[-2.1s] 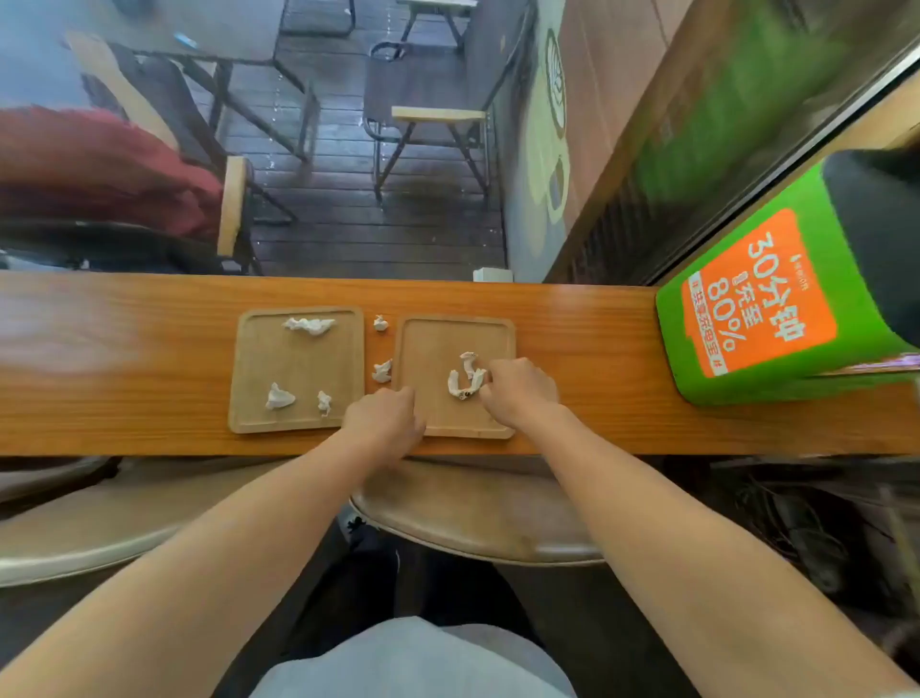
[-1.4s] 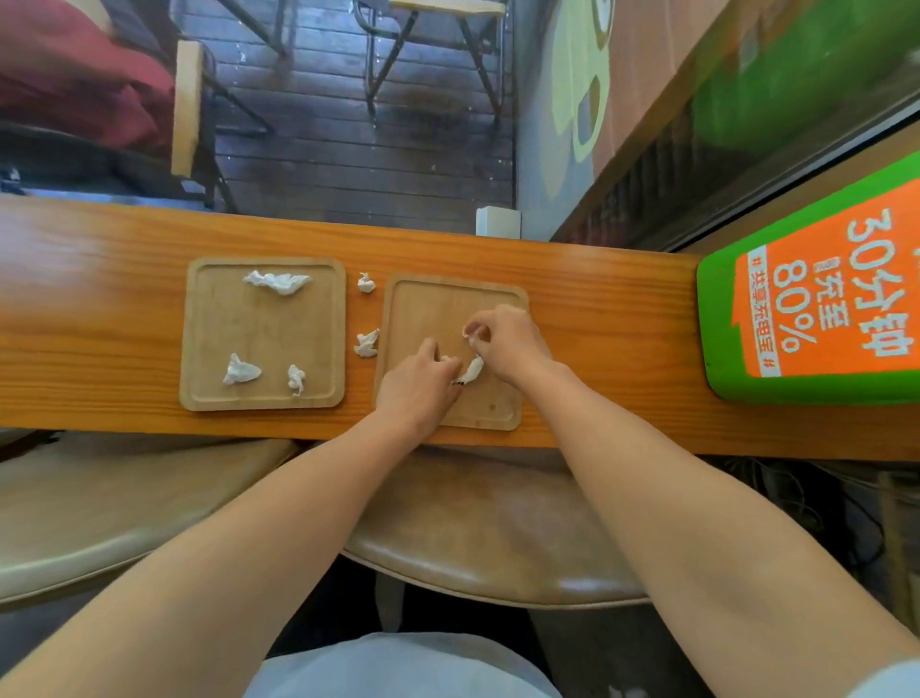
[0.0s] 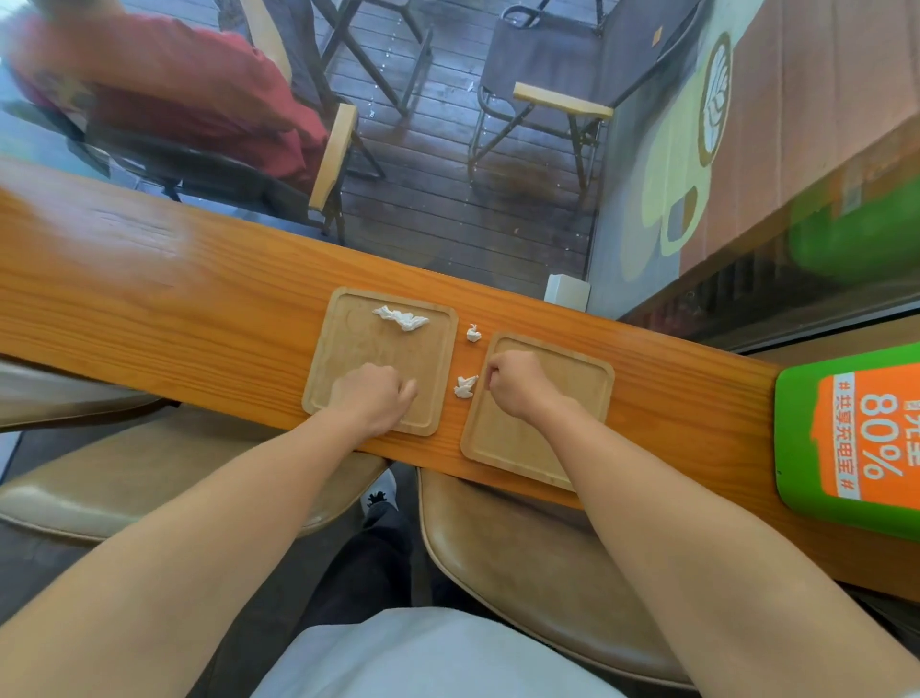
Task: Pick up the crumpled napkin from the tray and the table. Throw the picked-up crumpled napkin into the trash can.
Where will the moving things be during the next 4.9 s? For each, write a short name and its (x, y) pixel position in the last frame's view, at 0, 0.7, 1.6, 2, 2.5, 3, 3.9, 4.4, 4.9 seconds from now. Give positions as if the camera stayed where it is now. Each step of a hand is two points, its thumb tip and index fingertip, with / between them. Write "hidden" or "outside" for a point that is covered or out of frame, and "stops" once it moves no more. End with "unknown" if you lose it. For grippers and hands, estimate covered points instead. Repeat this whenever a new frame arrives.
left hand: (416, 377)/(387, 409) (416, 320)/(404, 315) (363, 389)/(364, 402) (365, 397)/(352, 388) (370, 385)/(354, 402) (385, 405)/(394, 384) (417, 411)/(412, 413) (550, 465)/(539, 467) outside
right hand: (506, 372)/(490, 387) (474, 335)/(468, 330) (485, 383)/(482, 387) (477, 403)/(479, 392) (472, 386)/(477, 395) (467, 391)/(470, 381) (534, 421)/(532, 427) (643, 606)/(632, 598) outside

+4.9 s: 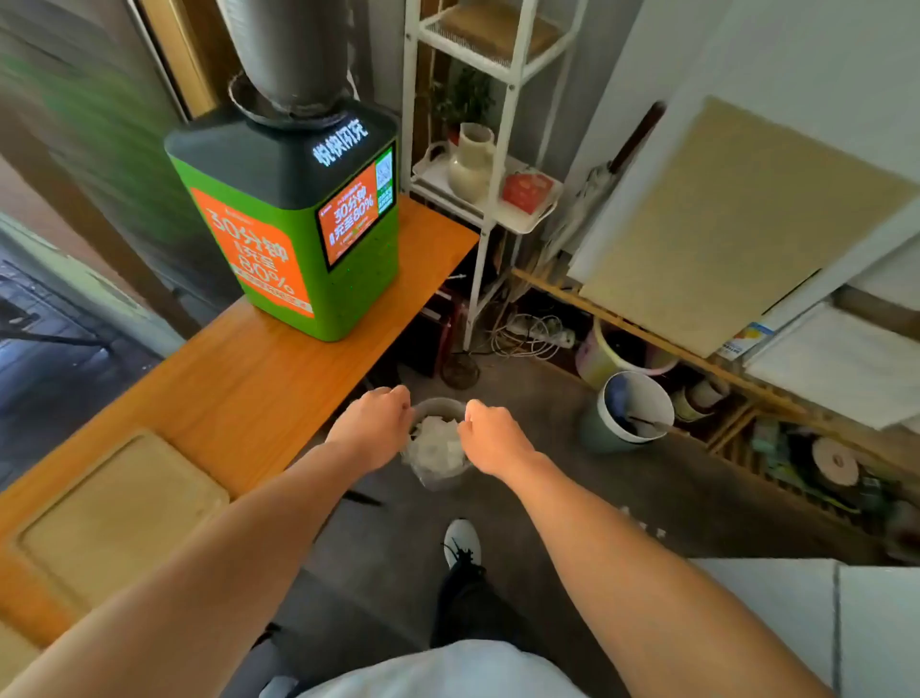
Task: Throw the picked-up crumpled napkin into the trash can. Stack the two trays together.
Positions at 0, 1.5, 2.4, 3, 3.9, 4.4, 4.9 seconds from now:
square wooden tray: (122, 521) (122, 521) (122, 521) (122, 521) (122, 521) (126, 526) outside
left hand: (412, 405)/(405, 417) (435, 446)/(432, 427) (376, 439)/(373, 425) (86, 539)/(76, 544) (105, 579)/(62, 599) (70, 571)/(80, 615) outside
right hand: (467, 420)/(473, 427) (455, 443)/(448, 430) (411, 411)/(421, 418) (158, 461)/(181, 463) (203, 499)/(220, 479) (180, 478)/(206, 491) (1, 593)/(39, 601)

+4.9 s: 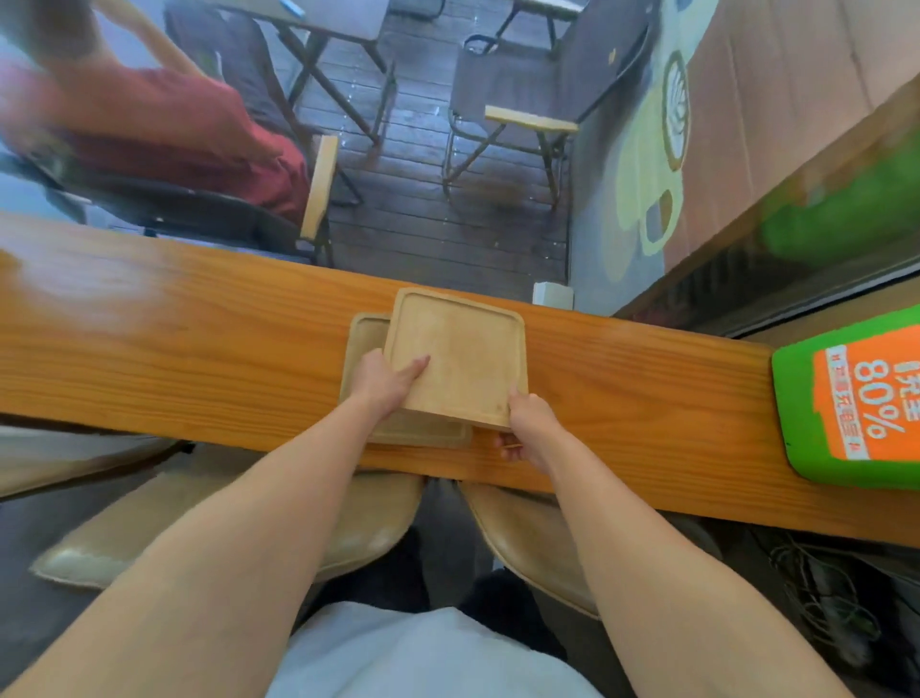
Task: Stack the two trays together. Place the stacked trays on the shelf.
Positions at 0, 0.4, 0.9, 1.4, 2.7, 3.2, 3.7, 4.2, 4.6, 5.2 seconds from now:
square wooden tray: (456, 358) (423, 374) (413, 376) (406, 377) (735, 467) outside outside outside outside outside
left hand: (426, 352)/(397, 359) (383, 373)/(361, 390) (351, 372)/(336, 398) (341, 379)/(338, 396) (717, 413)/(671, 412) outside outside outside outside outside
right hand: (514, 388)/(506, 404) (478, 402)/(479, 422) (469, 404)/(474, 422) (461, 397)/(474, 393) (830, 523)/(795, 519) outside outside outside outside outside

